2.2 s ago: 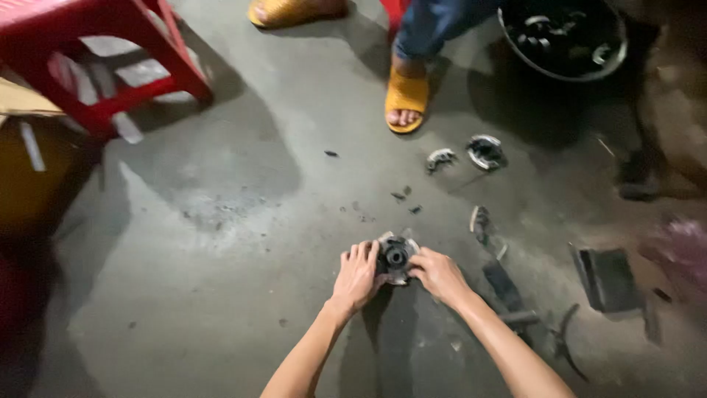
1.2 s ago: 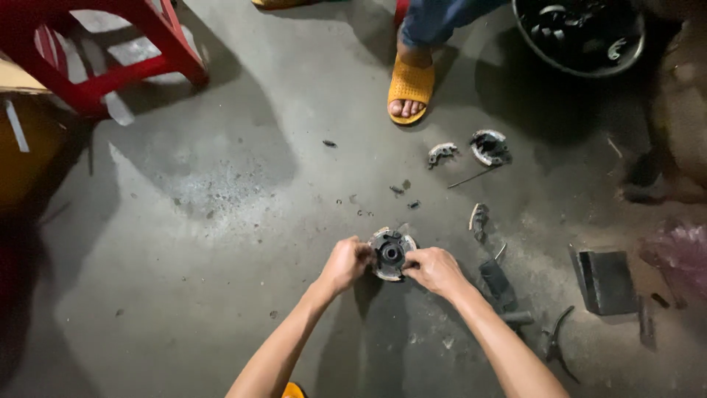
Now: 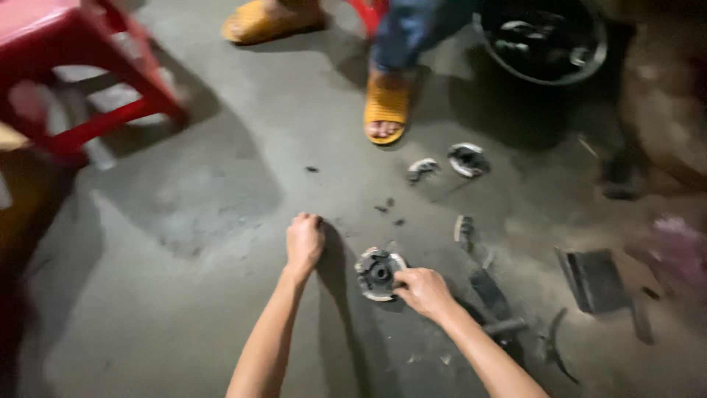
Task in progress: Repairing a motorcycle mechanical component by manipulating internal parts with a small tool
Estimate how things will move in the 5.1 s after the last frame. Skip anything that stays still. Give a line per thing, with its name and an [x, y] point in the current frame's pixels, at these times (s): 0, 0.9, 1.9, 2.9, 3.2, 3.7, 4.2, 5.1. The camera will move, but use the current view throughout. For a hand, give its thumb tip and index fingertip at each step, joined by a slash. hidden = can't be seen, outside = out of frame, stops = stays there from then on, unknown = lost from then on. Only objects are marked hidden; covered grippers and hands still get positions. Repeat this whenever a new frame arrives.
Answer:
metal slip-joint pliers: [552, 343] hidden [448, 240] [393, 251] [393, 250] [402, 243] [404, 241] [422, 275]
tiny metal retaining clip: hidden [348, 217] [371, 226] [379, 236] [379, 236] [380, 247] [380, 246] hidden
left hand: [319, 227]/[319, 226] [349, 224]/[350, 219] [372, 232]/[370, 225] [380, 242]/[379, 238] [380, 241]/[379, 242] [377, 247]/[377, 248] [377, 248]/[379, 248] [370, 251]/[375, 252]
right hand: [399, 292]/[399, 289] [504, 260]/[501, 260] [445, 226]/[432, 232] [394, 250]/[396, 280] [393, 252]/[394, 279] [379, 253]/[386, 263] [385, 249]/[389, 260] [424, 283]/[416, 295]

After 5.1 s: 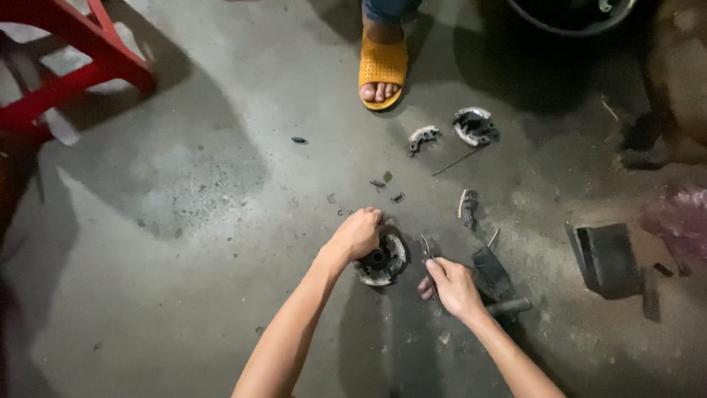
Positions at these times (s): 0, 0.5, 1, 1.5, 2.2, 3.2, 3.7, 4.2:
metal slip-joint pliers: [429, 258] [420, 264] [415, 258] [399, 255] [399, 253] [398, 245] [399, 243] [387, 226]
left hand: [372, 229]/[377, 229] [372, 232]/[375, 232] [373, 241]/[372, 237] [374, 248]/[376, 235] [375, 250]/[377, 236] [375, 249]/[378, 236] [376, 247]/[377, 236] [371, 292]/[360, 233]
right hand: [430, 262]/[421, 274] [425, 268]/[416, 275] [418, 261]/[414, 258] [402, 246]/[398, 258] [402, 242]/[401, 255] [401, 240]/[404, 255] [400, 238]/[402, 255] [388, 226]/[394, 234]

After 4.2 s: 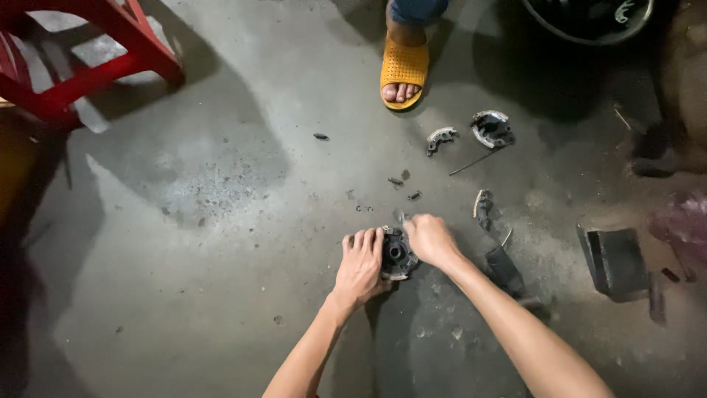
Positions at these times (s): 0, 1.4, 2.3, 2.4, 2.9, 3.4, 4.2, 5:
metal slip-joint pliers: [405, 224] [389, 212] [393, 216] [392, 218] [414, 262] [425, 217] [416, 237] [425, 241]
tiny metal retaining clip: [359, 208] [368, 199] [381, 204] [380, 205] hidden hidden [399, 236] hidden
left hand: [389, 288]/[380, 230] [368, 204]/[367, 199] [381, 209]/[381, 206] [381, 211]/[381, 208] [388, 241]/[391, 232] [370, 270]/[364, 270] [399, 242]/[398, 239] [388, 229]/[385, 234]
right hand: [407, 225]/[411, 233] [391, 220]/[396, 240] [395, 218]/[404, 247] [398, 219]/[404, 248] [421, 268]/[406, 274] [420, 226]/[425, 237] [406, 242]/[408, 250] [418, 244]/[414, 257]

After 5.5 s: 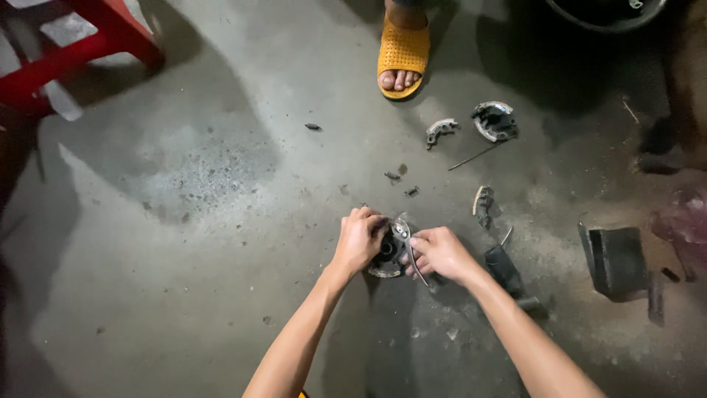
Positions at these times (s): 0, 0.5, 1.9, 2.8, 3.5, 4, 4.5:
right hand: [416, 239]/[413, 239] [412, 232]/[409, 244] [421, 234]/[415, 250] [412, 232]/[412, 246] [411, 230]/[415, 242] stops

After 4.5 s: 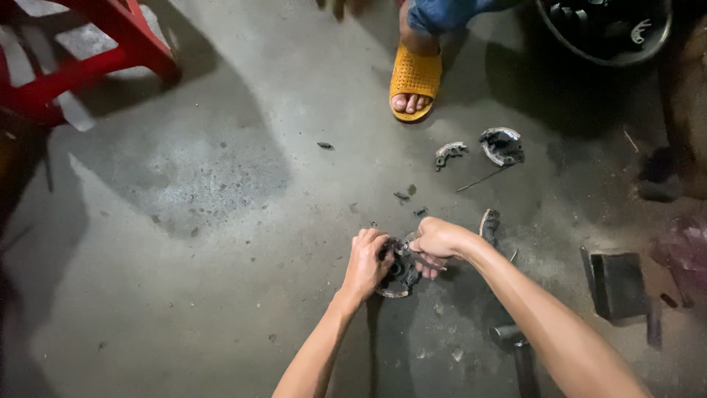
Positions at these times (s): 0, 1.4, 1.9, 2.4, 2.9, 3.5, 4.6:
round metal clutch assembly: [397, 270] [398, 264] [398, 258] stops
metal slip-joint pliers: [415, 252] [401, 229] [443, 238] [439, 236] [431, 213] [405, 233] [420, 256]
tiny metal retaining clip: hidden hidden hidden hidden [383, 206] [397, 218] hidden
left hand: [392, 256]/[392, 243] [396, 294]/[379, 240] [373, 235]/[368, 219] [370, 210]/[368, 208] [384, 213]/[379, 203] [392, 222]/[393, 219] [393, 242]/[390, 240]
right hand: [415, 244]/[420, 261] [404, 232]/[406, 235] [451, 247]/[455, 249] [447, 246]/[451, 243] [432, 218]/[417, 232] [410, 241]/[413, 264] [425, 259]/[417, 270]

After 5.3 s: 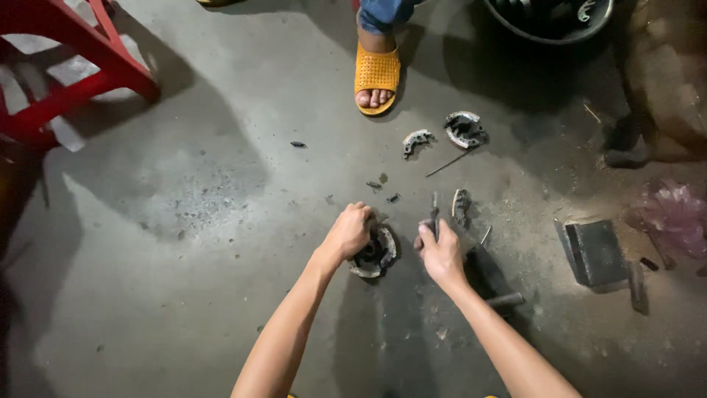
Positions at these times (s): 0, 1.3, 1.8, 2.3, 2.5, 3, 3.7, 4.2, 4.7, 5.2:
metal slip-joint pliers: [434, 220] [386, 250] [391, 249] [385, 206] [386, 207] [383, 216] [391, 210] [412, 253] [401, 256] [388, 255]
left hand: [370, 221]/[370, 224] [363, 243]/[369, 233] [369, 226]/[368, 225] [364, 216]/[366, 214] [365, 220]/[371, 218] [372, 227]/[372, 220] [370, 228]/[373, 230] [363, 225]/[360, 228] [363, 227]/[362, 232] [362, 243]/[367, 235]
right hand: [422, 230]/[419, 232] [389, 240]/[388, 254] [395, 240]/[393, 256] [374, 218]/[382, 231] [378, 219]/[387, 230] [377, 222]/[386, 237] [382, 223]/[387, 230] [405, 257]/[411, 252] [403, 253]/[400, 252] [391, 242]/[388, 253]

